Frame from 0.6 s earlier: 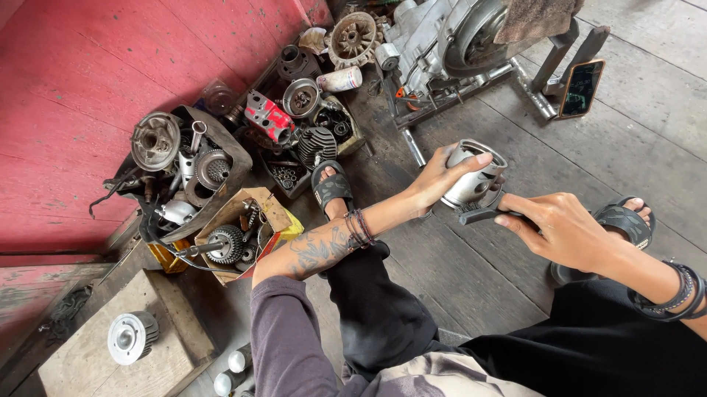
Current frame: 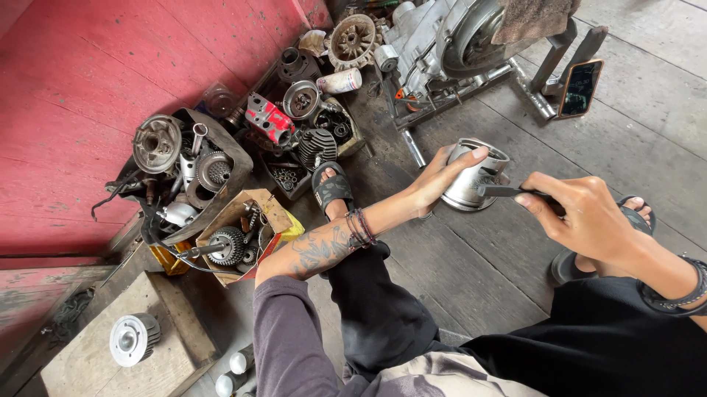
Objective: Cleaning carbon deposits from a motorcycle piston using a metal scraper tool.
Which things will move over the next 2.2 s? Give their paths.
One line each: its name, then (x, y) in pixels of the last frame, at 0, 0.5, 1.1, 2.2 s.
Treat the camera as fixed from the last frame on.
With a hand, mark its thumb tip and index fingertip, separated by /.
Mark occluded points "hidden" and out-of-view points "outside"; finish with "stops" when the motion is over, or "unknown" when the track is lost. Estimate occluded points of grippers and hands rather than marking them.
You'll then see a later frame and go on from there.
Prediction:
dark metal scraper tool: (519, 194) (515, 201) (517, 202) (497, 210)
right hand: (525, 201)/(527, 198) (512, 203)/(514, 206) (515, 203)/(518, 206) (504, 215)/(499, 207)

